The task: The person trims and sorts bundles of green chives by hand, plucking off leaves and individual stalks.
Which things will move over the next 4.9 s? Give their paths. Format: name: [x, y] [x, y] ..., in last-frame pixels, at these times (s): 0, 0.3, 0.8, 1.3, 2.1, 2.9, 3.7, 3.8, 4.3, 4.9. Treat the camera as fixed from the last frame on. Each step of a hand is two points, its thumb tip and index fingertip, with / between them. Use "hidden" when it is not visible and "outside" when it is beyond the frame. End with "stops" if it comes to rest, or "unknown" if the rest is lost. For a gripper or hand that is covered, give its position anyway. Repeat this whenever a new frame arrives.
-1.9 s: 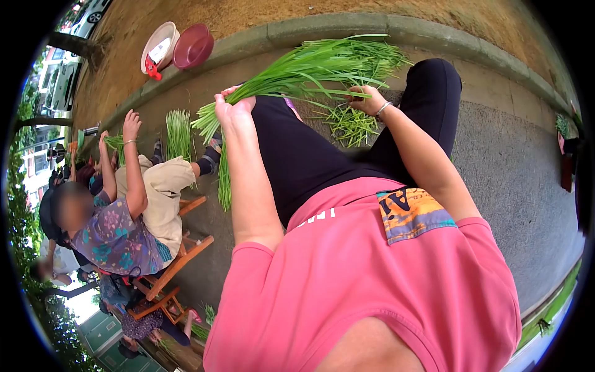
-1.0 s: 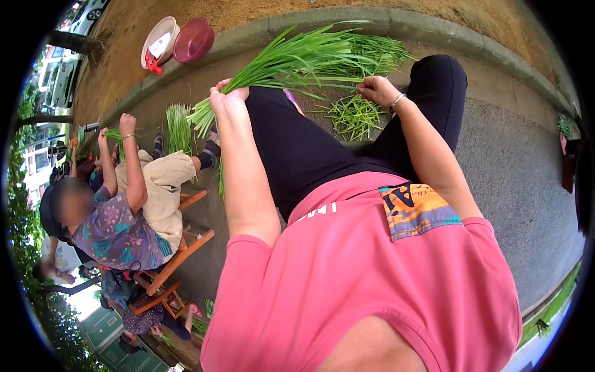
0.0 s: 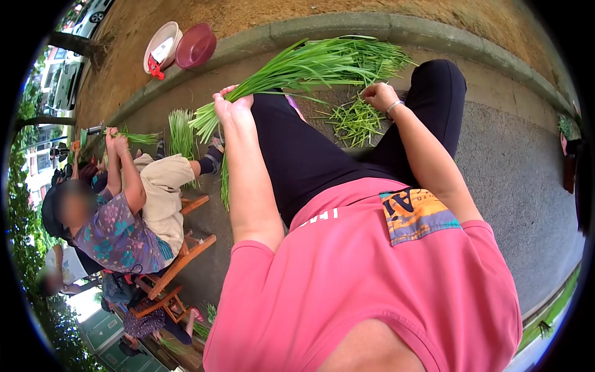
bunch of green chives: [286, 69] [286, 70] [288, 70] [289, 67] [287, 68] [288, 71] [288, 74] [288, 73] [284, 78] [282, 84]
right hand: [367, 98]/[364, 96] [366, 101]/[364, 98] [366, 97]/[366, 95] [365, 90]/[366, 89] [373, 78]/[368, 77] [377, 73]/[372, 76] [389, 56]/[384, 75] [391, 55]/[385, 74] [378, 66]/[381, 75] [398, 60]/[399, 69]

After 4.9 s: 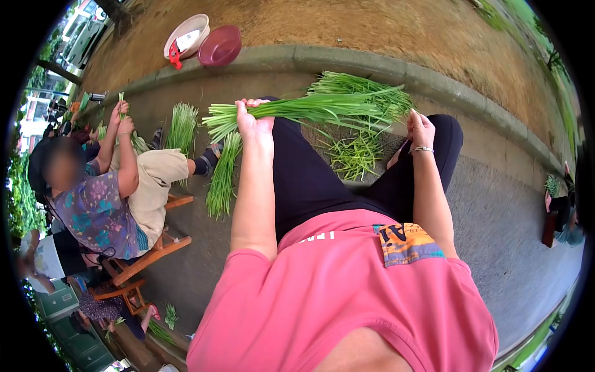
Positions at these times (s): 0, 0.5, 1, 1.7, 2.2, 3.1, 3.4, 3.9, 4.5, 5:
bunch of green chives: [302, 109] [301, 113] [296, 112] [298, 113] [303, 111] [323, 125] [332, 128] [344, 122] [369, 111] [361, 111]
left hand: [235, 101]/[245, 101] [234, 103]/[243, 102] [233, 103]/[243, 101] [236, 101]/[245, 101] [272, 81]/[278, 89] [293, 83]/[300, 84] [285, 80]/[293, 73] [303, 74]/[316, 66] [324, 89]/[314, 77] [334, 92]/[328, 84]
right hand: [410, 110]/[408, 119] [391, 128]/[396, 126] [495, 313]/[478, 316] [444, 349]/[431, 360] [312, 128]/[310, 100] [327, 139]/[315, 137] [345, 150]/[328, 148] [354, 146]/[339, 145] [369, 133]/[360, 128] [362, 140]/[356, 133]

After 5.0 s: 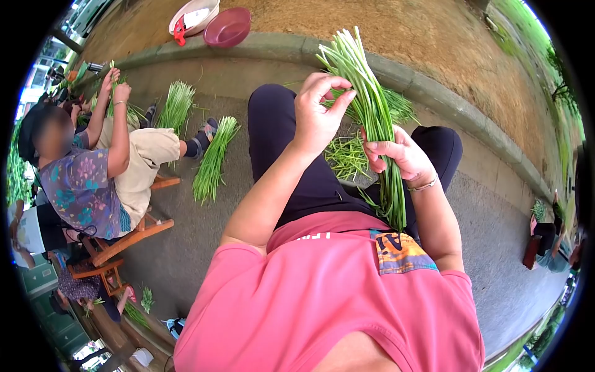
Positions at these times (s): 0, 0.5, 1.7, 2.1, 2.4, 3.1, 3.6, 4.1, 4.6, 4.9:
bunch of green chives: [376, 116] hidden [388, 119] [384, 122] [384, 123] [387, 123] [391, 120] [378, 122] [360, 124] [364, 122]
left hand: [350, 93]/[346, 84] [338, 87]/[340, 88] [336, 91]/[336, 96] [350, 91]/[345, 95] [338, 85]/[337, 92] [302, 74]/[304, 82] [342, 124]/[346, 110] [355, 97]/[359, 77] [342, 77]/[340, 70] [345, 68]/[343, 62]

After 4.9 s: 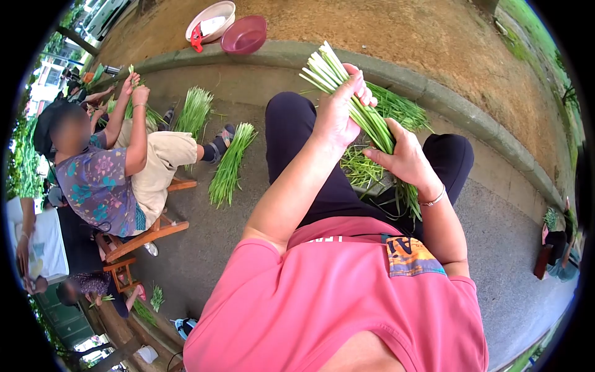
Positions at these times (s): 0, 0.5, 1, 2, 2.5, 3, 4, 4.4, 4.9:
bunch of green chives: [376, 128] [370, 127] [348, 119] [334, 115] [334, 114] [334, 111] [333, 112] stops
left hand: [356, 77]/[355, 71] [323, 93]/[350, 71] [296, 67]/[303, 77] [253, 95]/[264, 100] [254, 96]/[265, 100] [254, 97]/[264, 101] [254, 98]/[265, 101] stops
right hand: [371, 151]/[382, 131] [368, 142]/[379, 131] [381, 159]/[380, 141] [430, 130]/[428, 126] [445, 122]/[440, 119] [447, 121]/[443, 118] [402, 133]/[403, 128] [391, 141]/[392, 137] [360, 132]/[357, 127]

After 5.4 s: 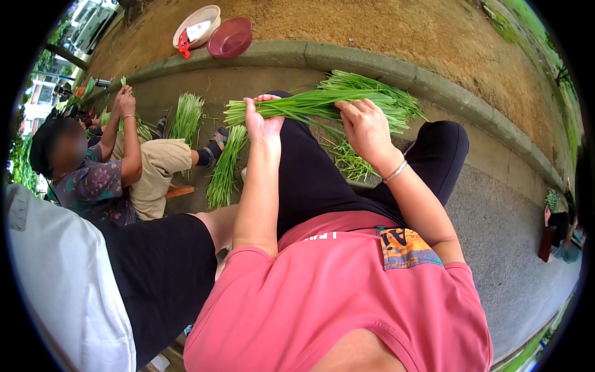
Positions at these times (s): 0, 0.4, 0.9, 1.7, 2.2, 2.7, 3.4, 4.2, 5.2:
bunch of green chives: [316, 104] [317, 104] [315, 105] [312, 109] [312, 112] [311, 115] [315, 115] [316, 129] [333, 129]
left hand: [243, 99]/[255, 100] [244, 98]/[257, 99] [244, 97]/[259, 98] [246, 95]/[260, 96] [250, 93]/[263, 97] [253, 94]/[265, 98] [255, 94]/[269, 100] [287, 88]/[292, 91] [332, 94]/[329, 93]
right hand: [345, 115]/[341, 108] [343, 110]/[343, 102] [343, 108]/[343, 98] [341, 112]/[340, 109] [339, 120]/[339, 116] [330, 124]/[332, 122] [359, 101]/[356, 104] [362, 124]/[363, 118] [329, 148]/[332, 134]

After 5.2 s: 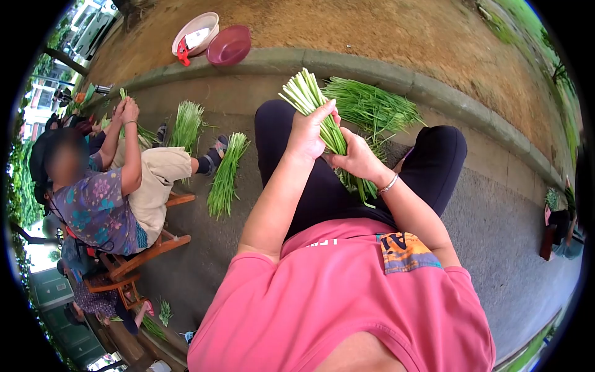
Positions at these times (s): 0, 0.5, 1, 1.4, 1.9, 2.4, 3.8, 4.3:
bunch of green chives: [333, 138] [362, 125] [514, 137] [469, 194] [444, 203] [440, 194] hidden hidden
left hand: [332, 103]/[328, 101] [294, 77]/[311, 68] [305, 91]/[318, 83] [324, 102]/[336, 97] [339, 121]/[347, 119] [347, 127]/[352, 126] [356, 124]/[355, 118] [358, 126]/[361, 115]
right hand: [330, 156]/[332, 143] [361, 149]/[358, 139] [502, 138]/[503, 132] [465, 192]/[467, 191] [444, 207]/[448, 206] [438, 198]/[449, 197] [369, 99]/[369, 95] [346, 94]/[346, 84]

